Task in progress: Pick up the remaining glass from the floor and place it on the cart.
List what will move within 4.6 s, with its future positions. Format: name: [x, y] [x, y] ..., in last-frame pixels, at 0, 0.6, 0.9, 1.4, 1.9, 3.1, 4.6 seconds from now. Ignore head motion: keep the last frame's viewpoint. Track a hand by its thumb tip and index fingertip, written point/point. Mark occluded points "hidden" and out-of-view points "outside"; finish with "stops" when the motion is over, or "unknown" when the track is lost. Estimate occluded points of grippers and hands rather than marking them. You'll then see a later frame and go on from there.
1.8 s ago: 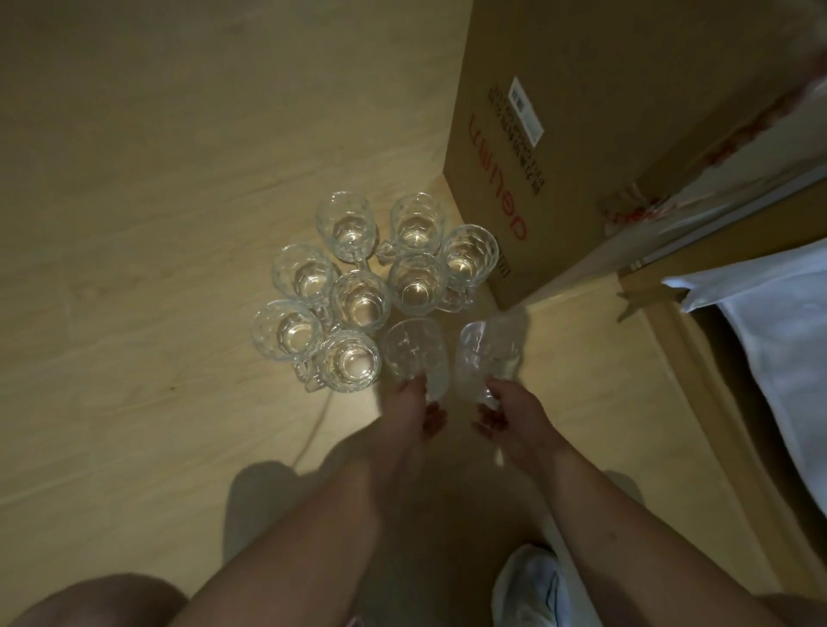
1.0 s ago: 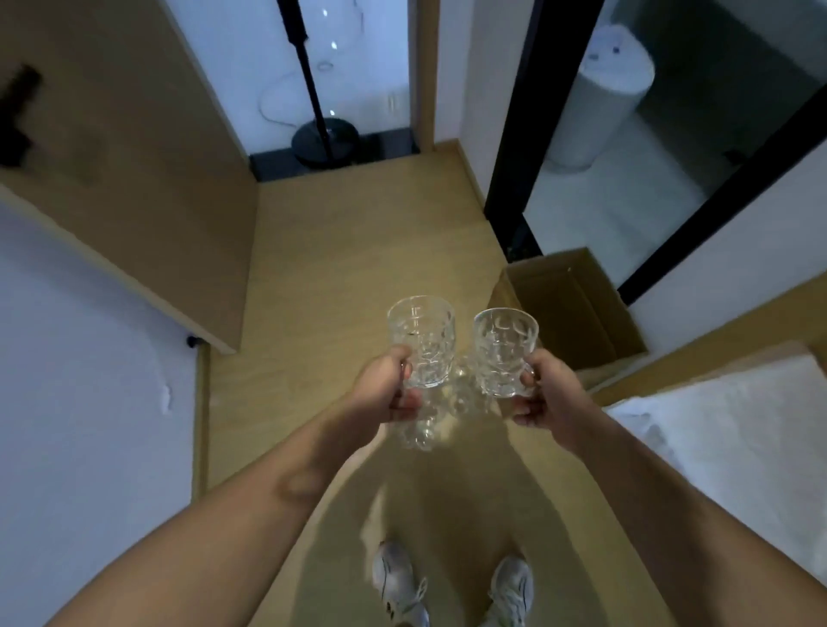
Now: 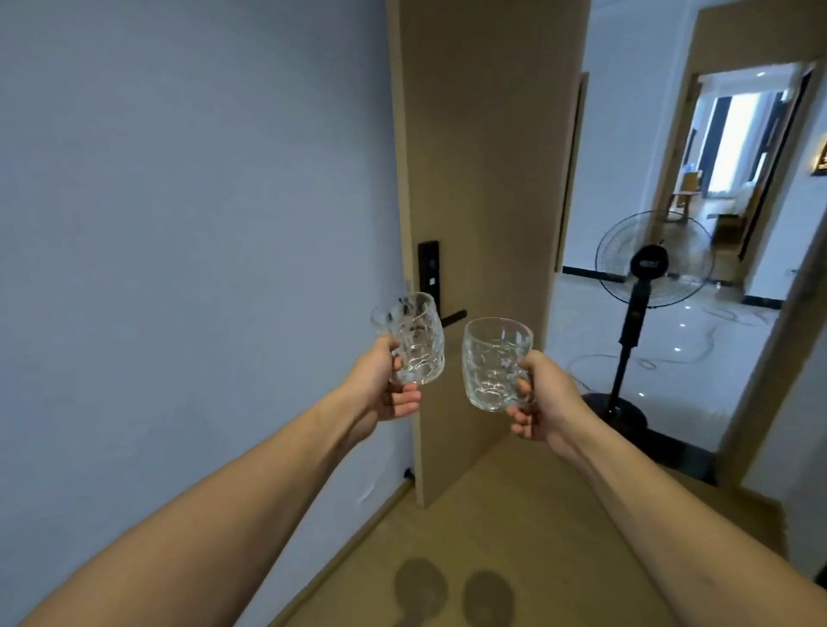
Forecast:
clear dimpled glass mug: [411, 337] [104, 451] outside hidden hidden hidden hidden
clear dimpled glass mug: [496, 363] [250, 418] outside hidden hidden hidden hidden
left hand: [395, 344]/[396, 367] [79, 473]/[70, 511] outside unknown
right hand: [515, 364]/[525, 386] [273, 414]/[288, 431] [8, 544]/[31, 572] unknown

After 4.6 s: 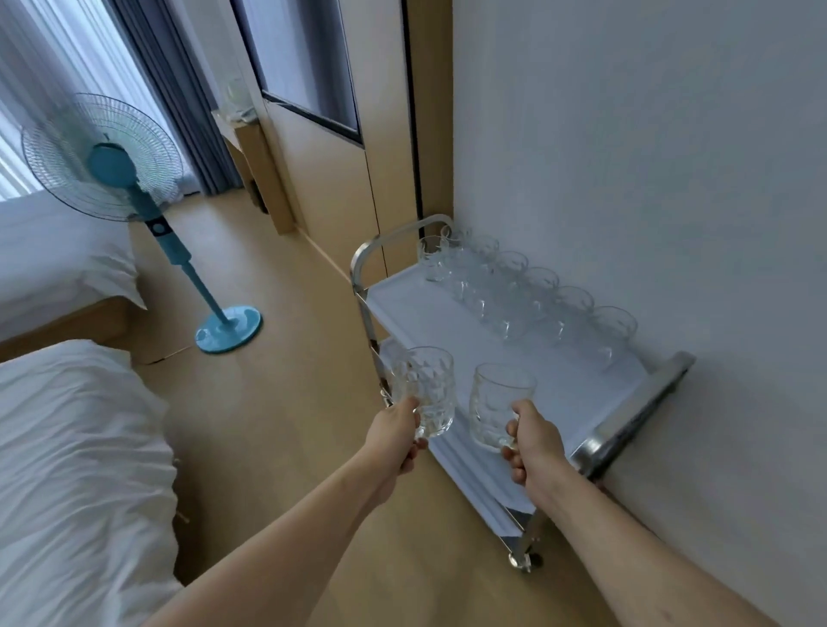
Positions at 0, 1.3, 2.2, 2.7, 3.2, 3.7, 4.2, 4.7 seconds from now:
clear dimpled glass mug: [425, 390] [497, 341] [532, 324] [539, 328] [541, 321] [540, 324] [547, 320] [546, 320]
clear dimpled glass mug: [500, 406] [541, 381] [573, 355] [582, 352] stops
left hand: [414, 404]/[417, 424] [489, 358]/[483, 370] [532, 350]/[539, 368] [548, 352]/[552, 368] [554, 351]/[557, 359] [552, 343]/[523, 345] [554, 339]/[531, 341] [530, 330]/[519, 327]
right hand: [513, 409]/[517, 429] [538, 399]/[524, 407] [568, 381]/[551, 385] [581, 380]/[567, 377] [583, 375]/[575, 374] [584, 370]/[581, 375] [582, 371]/[580, 375] [566, 366]/[579, 377]

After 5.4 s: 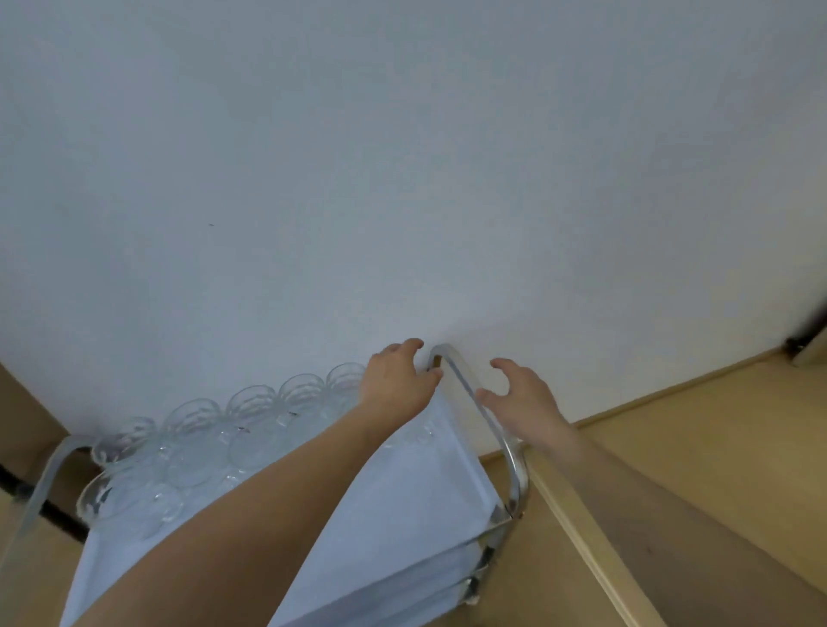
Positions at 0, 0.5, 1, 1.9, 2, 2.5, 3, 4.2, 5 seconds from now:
left hand: [438, 367]/[418, 342] [648, 363]/[625, 317] outside outside outside outside outside outside outside
right hand: [475, 388]/[491, 361] [664, 390]/[688, 356] outside outside outside outside outside outside outside

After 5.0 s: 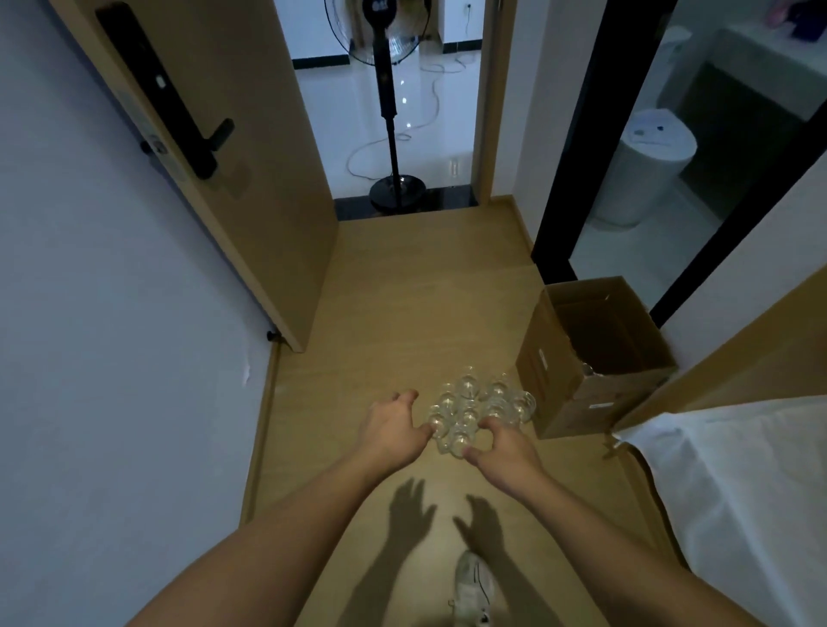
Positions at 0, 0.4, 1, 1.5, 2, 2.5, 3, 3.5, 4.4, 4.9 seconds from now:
clear dimpled glass mug: [439, 424] [439, 424] [439, 424] [439, 424] [436, 422] [434, 425] [424, 427] [422, 325] [295, 24] [195, 56]
clear dimpled glass mug: [461, 443] [461, 443] [461, 443] [461, 443] [463, 442] [464, 446] [469, 457] [467, 337] [403, 24] [305, 39]
left hand: [433, 421]/[411, 391] [434, 396]/[415, 380] [418, 411]/[407, 405] [436, 448]/[430, 446] [443, 443]/[444, 443] [437, 440]/[435, 445] [424, 430]/[423, 439] [412, 321]/[409, 329] [272, 2]/[289, 29] [172, 34]/[204, 64]
right hand: [459, 445]/[477, 421] [451, 425]/[466, 413] [429, 432]/[444, 431] [440, 459]/[441, 459] [441, 444]/[439, 442] [443, 449]/[443, 449] [459, 459]/[456, 465] [461, 342]/[457, 350] [414, 22]/[421, 36] [324, 38]/[343, 50]

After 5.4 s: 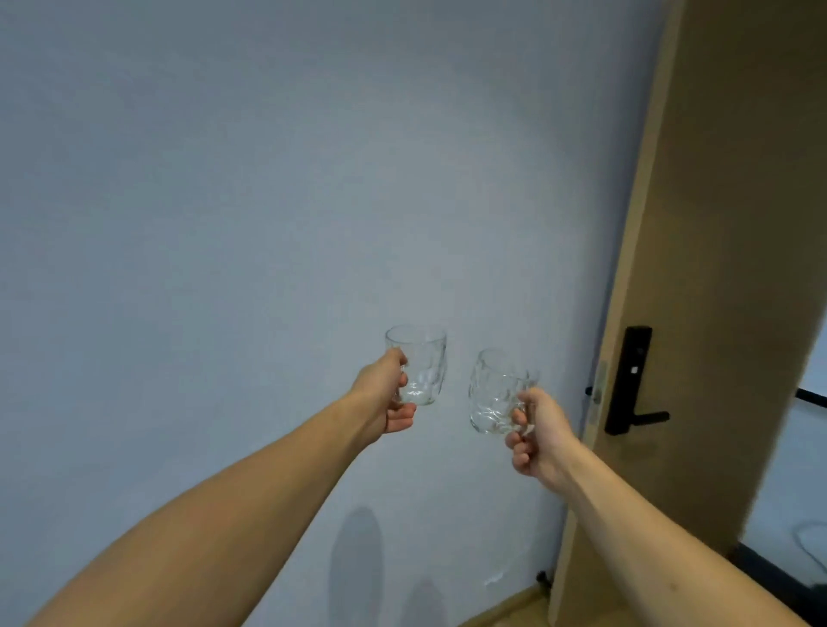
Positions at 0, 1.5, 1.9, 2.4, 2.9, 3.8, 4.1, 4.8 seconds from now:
right hand: [515, 401]/[524, 419] outside unknown

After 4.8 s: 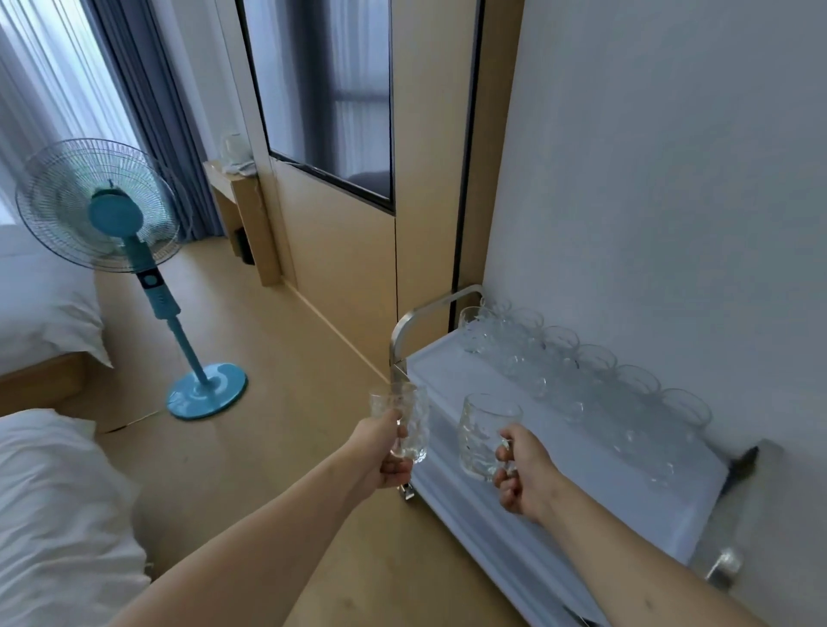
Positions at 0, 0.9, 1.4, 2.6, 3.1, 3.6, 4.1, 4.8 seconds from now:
clear dimpled glass mug: [401, 421] [424, 351] [437, 331] [457, 333] [453, 332] [453, 332] hidden hidden
clear dimpled glass mug: [491, 434] [479, 365] [474, 350] [484, 349] [479, 349] [479, 349] hidden hidden
left hand: [400, 411]/[403, 433] [425, 356]/[428, 375] [434, 350]/[435, 363] [460, 358]/[453, 368] [461, 365]/[455, 370] [566, 429]/[570, 414] outside unknown
right hand: [498, 440]/[504, 456] [483, 384]/[485, 392] [477, 377]/[468, 384] [483, 377]/[475, 389] [477, 382]/[494, 392] [571, 439]/[603, 450] outside unknown

